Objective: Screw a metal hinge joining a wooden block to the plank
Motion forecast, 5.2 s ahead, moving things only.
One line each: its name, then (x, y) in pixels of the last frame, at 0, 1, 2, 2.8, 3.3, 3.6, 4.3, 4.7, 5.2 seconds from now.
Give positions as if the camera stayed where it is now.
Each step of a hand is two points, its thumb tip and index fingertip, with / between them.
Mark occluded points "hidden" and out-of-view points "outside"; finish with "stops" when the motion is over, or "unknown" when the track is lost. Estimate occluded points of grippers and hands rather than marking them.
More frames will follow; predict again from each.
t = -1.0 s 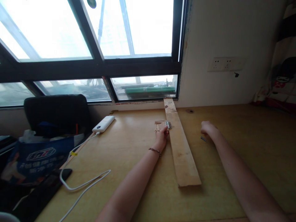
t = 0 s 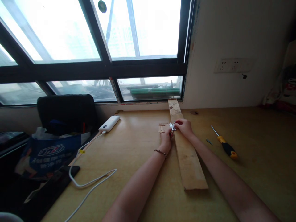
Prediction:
yellow and black screwdriver: (225, 144) (225, 144) (225, 144) (225, 144) (225, 144) (225, 144) (225, 144) (225, 143) (177, 123)
left hand: (171, 128)/(170, 128) (171, 128)/(170, 128) (172, 126)/(171, 127) (172, 127)/(170, 126) (169, 129)/(169, 129) (170, 125)/(164, 123) (179, 142)/(178, 141) (178, 141)/(182, 131) (176, 121)/(179, 118)
right hand: (175, 123)/(174, 123) (175, 124)/(173, 122) (175, 123)/(173, 124) (174, 124)/(174, 123) (174, 124)/(174, 124) (175, 123)/(175, 122) (224, 154)/(228, 147) (227, 147)/(230, 147) (188, 129)/(183, 128)

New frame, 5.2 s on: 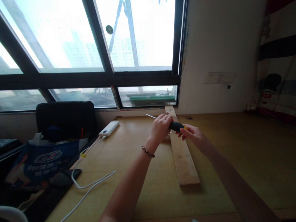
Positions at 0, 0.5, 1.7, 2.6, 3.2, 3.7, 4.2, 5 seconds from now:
yellow and black screwdriver: (172, 125) (150, 124) (151, 132) (150, 130) (150, 108) (156, 111) (158, 111) (164, 110)
left hand: (171, 124)/(174, 121) (156, 127)/(155, 126) (157, 133)/(155, 132) (155, 131)/(154, 130) (155, 102)/(153, 107) (162, 107)/(160, 109) (165, 108)/(162, 110) (171, 114)/(164, 111)
right hand: (181, 129)/(177, 129) (168, 135)/(172, 117) (168, 136)/(168, 121) (168, 135)/(167, 125) stops

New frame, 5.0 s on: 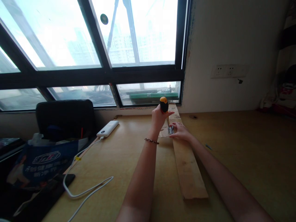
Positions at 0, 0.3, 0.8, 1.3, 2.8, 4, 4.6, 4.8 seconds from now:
yellow and black screwdriver: (165, 110) (169, 109) (162, 109) (164, 110) (154, 129) (151, 122) (155, 111) (157, 112)
left hand: (173, 114)/(165, 111) (174, 113)/(169, 107) (168, 109)/(165, 108) (171, 111)/(163, 110) (160, 130)/(158, 129) (158, 122)/(154, 121) (162, 106)/(157, 109) (163, 107)/(159, 109)

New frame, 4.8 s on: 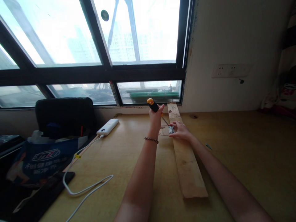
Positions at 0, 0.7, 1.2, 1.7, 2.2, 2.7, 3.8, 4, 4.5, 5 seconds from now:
yellow and black screwdriver: (157, 110) (161, 111) (165, 110) (164, 110) (166, 111) (166, 108) (169, 110) (169, 109) (167, 111) (163, 110)
left hand: (163, 106)/(159, 108) (168, 108)/(165, 110) (172, 110)/(164, 109) (169, 112)/(167, 108) (174, 111)/(166, 111) (171, 109)/(167, 107) (175, 113)/(168, 109) (173, 113)/(170, 108) (174, 112)/(169, 112) (169, 113)/(165, 107)

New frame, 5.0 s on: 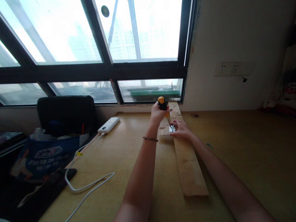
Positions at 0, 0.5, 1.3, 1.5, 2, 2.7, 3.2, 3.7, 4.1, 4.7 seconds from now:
yellow and black screwdriver: (164, 109) (161, 107) (161, 107) (162, 107) (163, 107) (165, 108) (168, 109) (168, 109) (169, 109) (170, 107)
left hand: (170, 111)/(166, 105) (165, 110)/(163, 102) (166, 110)/(163, 103) (166, 110)/(163, 103) (167, 110)/(164, 103) (171, 111)/(167, 103) (173, 110)/(170, 105) (175, 108)/(168, 108) (175, 110)/(169, 106) (172, 108)/(168, 99)
right hand: (171, 135)/(171, 124) (171, 135)/(172, 124) (171, 135)/(172, 122) (173, 133)/(175, 119) stops

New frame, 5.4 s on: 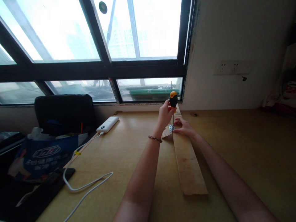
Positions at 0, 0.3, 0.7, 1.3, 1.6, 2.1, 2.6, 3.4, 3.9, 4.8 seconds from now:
yellow and black screwdriver: (173, 105) (172, 104) (173, 105) (174, 106) (174, 105) (177, 107) (175, 107) (175, 106) (159, 99) (173, 127)
left hand: (176, 108)/(174, 102) (174, 108)/(174, 104) (176, 109)/(172, 105) (177, 110)/(174, 107) (177, 111)/(174, 108) (178, 113)/(177, 108) (178, 112)/(177, 108) (176, 111)/(177, 104) (163, 100)/(160, 98) (168, 129)/(172, 123)
right hand: (174, 132)/(175, 120) (173, 132)/(175, 120) (173, 131)/(175, 121) (174, 132)/(175, 121) (173, 132)/(175, 121) (173, 132)/(174, 121) (173, 131)/(174, 121) (173, 131)/(174, 122) (173, 131)/(174, 122) (186, 126)/(186, 123)

